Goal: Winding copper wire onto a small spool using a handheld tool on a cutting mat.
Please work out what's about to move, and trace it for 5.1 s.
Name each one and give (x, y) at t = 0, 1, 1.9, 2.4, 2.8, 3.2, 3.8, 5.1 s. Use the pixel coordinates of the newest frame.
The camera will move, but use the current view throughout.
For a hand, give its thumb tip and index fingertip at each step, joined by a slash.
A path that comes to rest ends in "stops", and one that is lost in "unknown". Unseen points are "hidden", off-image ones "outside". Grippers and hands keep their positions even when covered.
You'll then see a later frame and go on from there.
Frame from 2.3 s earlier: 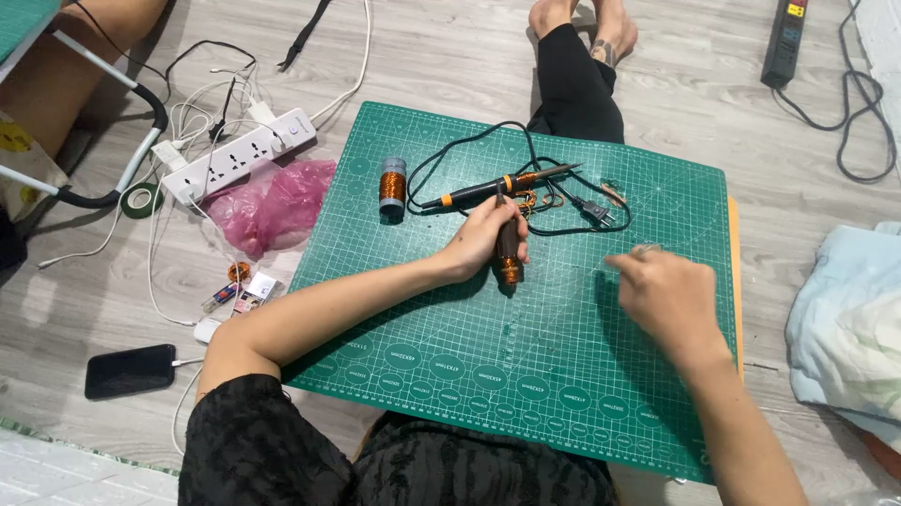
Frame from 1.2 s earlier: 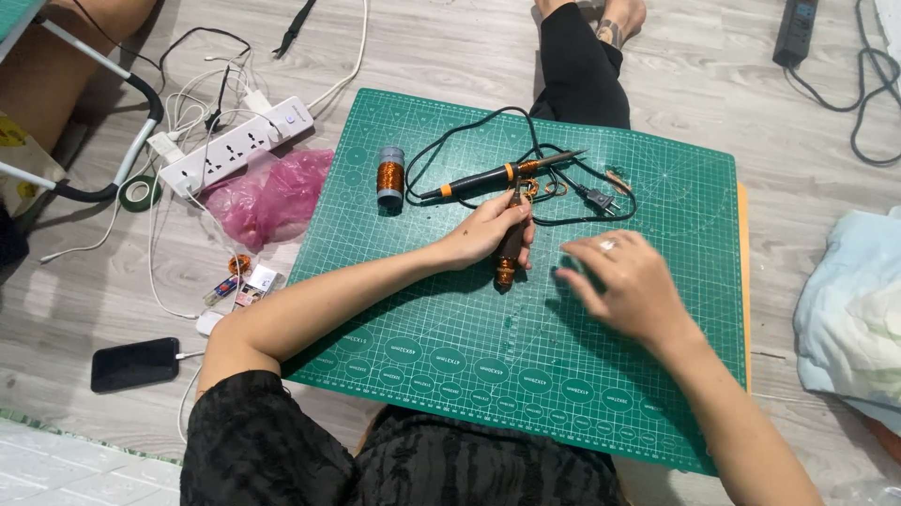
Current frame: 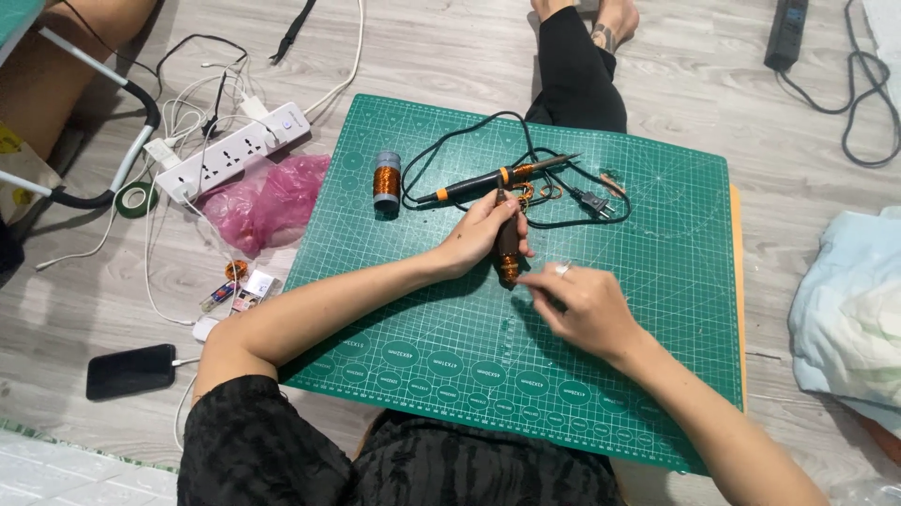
right hand: (534, 284)/(524, 280) (603, 247)/(597, 241) (638, 237)/(644, 227) (646, 232)/(653, 222) (579, 267)/(582, 255) (542, 281)/(538, 274) (524, 297)/(507, 298) (676, 237)/(678, 224)

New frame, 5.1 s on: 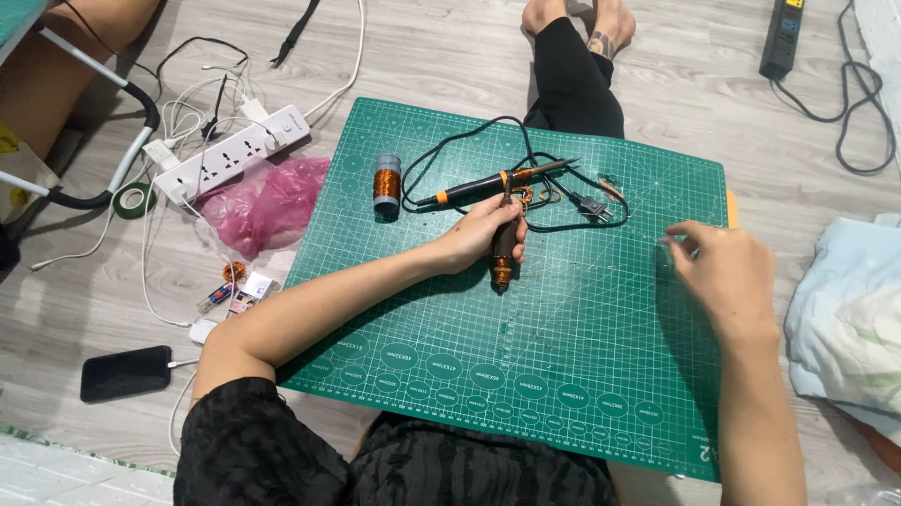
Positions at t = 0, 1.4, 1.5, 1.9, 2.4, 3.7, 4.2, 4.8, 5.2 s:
left hand: (515, 203)/(520, 217) (503, 192)/(509, 202) (504, 192)/(512, 203) (509, 196)/(515, 207) (507, 195)/(512, 206) (512, 197)/(517, 209) stops
right hand: (673, 242)/(675, 229) (692, 213)/(701, 222) (703, 203)/(725, 184) (682, 232)/(708, 162) (674, 225)/(703, 176) (701, 210)/(707, 198) (554, 268)/(546, 255) (541, 260)/(539, 259) (537, 267)/(532, 267)

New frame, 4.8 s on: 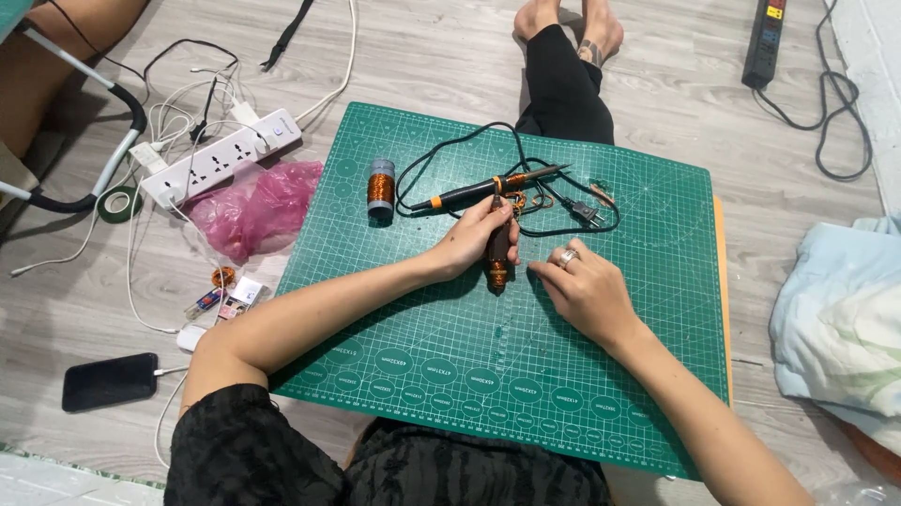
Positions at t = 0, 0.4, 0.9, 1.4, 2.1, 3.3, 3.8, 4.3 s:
dark brown hand tool with copper wire coil: (497, 246) (497, 244) (496, 242) (491, 238) (486, 225) (492, 235) (493, 234) hidden
left hand: (505, 203)/(513, 217) (505, 203)/(513, 217) (502, 199)/(510, 213) (495, 194)/(503, 203) (475, 183)/(485, 188) (489, 191)/(497, 199) (491, 193)/(500, 201) unknown
right hand: (537, 265)/(535, 264) (533, 272)/(528, 272) (551, 265)/(538, 261) (556, 273)/(532, 265) (574, 284)/(563, 287) (649, 240)/(633, 235) (534, 279)/(524, 259) (542, 275)/(542, 273)

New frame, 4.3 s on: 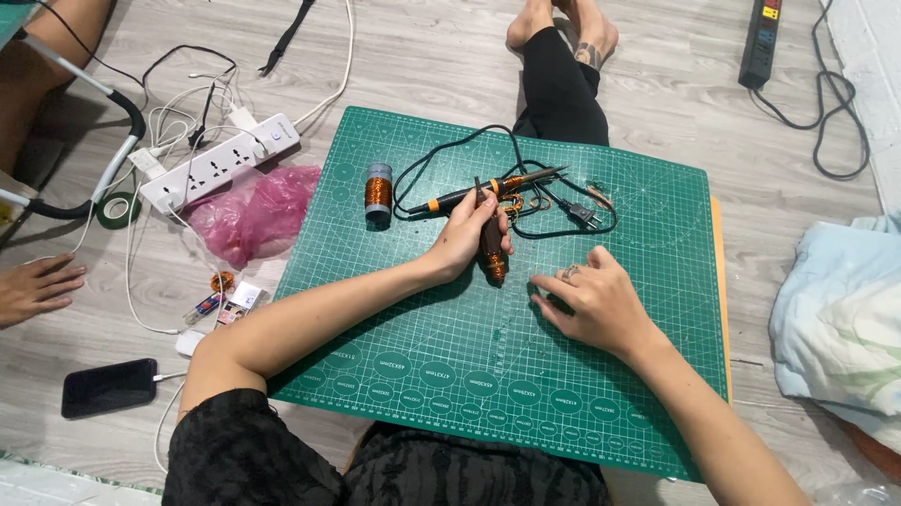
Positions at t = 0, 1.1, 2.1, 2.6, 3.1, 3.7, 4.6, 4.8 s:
right hand: (538, 278)/(539, 276) (527, 294)/(512, 294) (533, 278)/(520, 258) (520, 288)/(510, 289) (590, 256)/(571, 257) (559, 302)/(549, 310) (612, 265)/(594, 239) (557, 278)/(544, 257)

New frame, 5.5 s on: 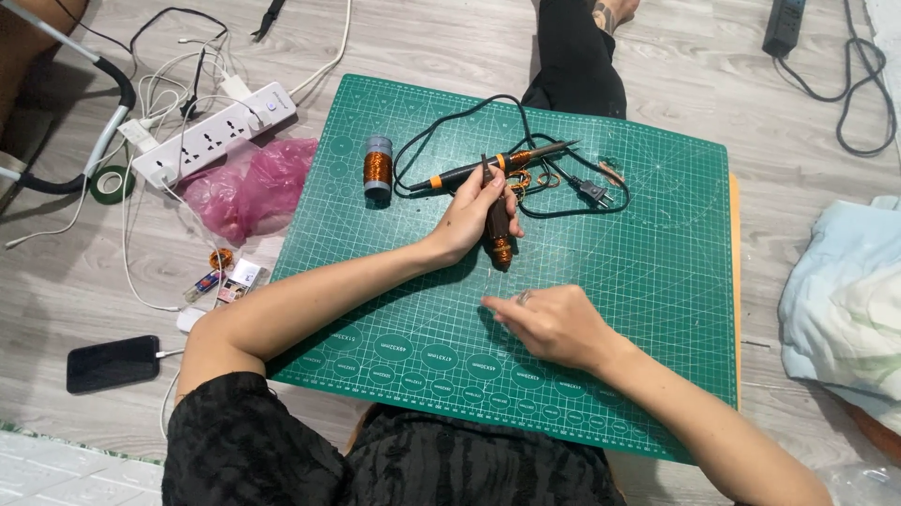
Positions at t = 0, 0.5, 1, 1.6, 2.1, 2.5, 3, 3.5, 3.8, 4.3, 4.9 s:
dark brown hand tool with copper wire coil: (497, 224) (480, 212) (490, 238) (520, 259) (523, 280) (527, 276) (522, 265) (524, 251) (524, 230) (522, 227) (523, 253)
left hand: (497, 176)/(506, 184) (482, 164)/(491, 173) (519, 200)/(525, 211) (538, 264)/(538, 252) (542, 286)/(535, 274) (537, 276)/(538, 268) (534, 270)/(537, 256) (534, 260)/(539, 246) (538, 241)/(539, 229) (535, 235)/(542, 225) (536, 267)/(549, 235)
right hand: (500, 310)/(485, 300) (567, 270)/(538, 268) (595, 269)/(568, 245) (550, 267)/(539, 262) (561, 257)/(546, 256) (561, 250)/(563, 253) (561, 240)/(572, 246) (550, 252)/(551, 251) (557, 248)/(552, 245) (562, 248)/(552, 248) (560, 239)/(565, 242)

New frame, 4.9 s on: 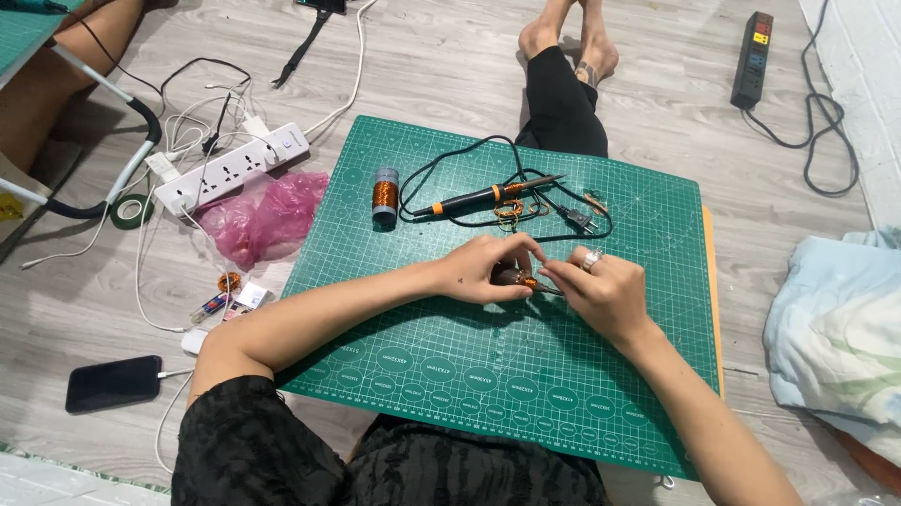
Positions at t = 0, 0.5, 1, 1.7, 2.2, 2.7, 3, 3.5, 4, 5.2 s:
left hand: (527, 290)/(538, 261) (532, 295)/(544, 268) (534, 276)/(536, 261) (532, 294)/(536, 283) (531, 294)/(541, 273) (534, 296)/(538, 281) (533, 272)/(538, 264) (532, 269)/(536, 262) (532, 280)/(537, 267) (530, 304)/(542, 279)
right hand: (549, 265)/(553, 268) (557, 266)/(561, 270) (550, 276)/(548, 277) (555, 273)/(552, 268) (554, 268)/(566, 273) (553, 270)/(565, 273) (547, 276)/(549, 276) (554, 286)/(537, 282) (550, 288)/(537, 276) (560, 258)/(575, 265)

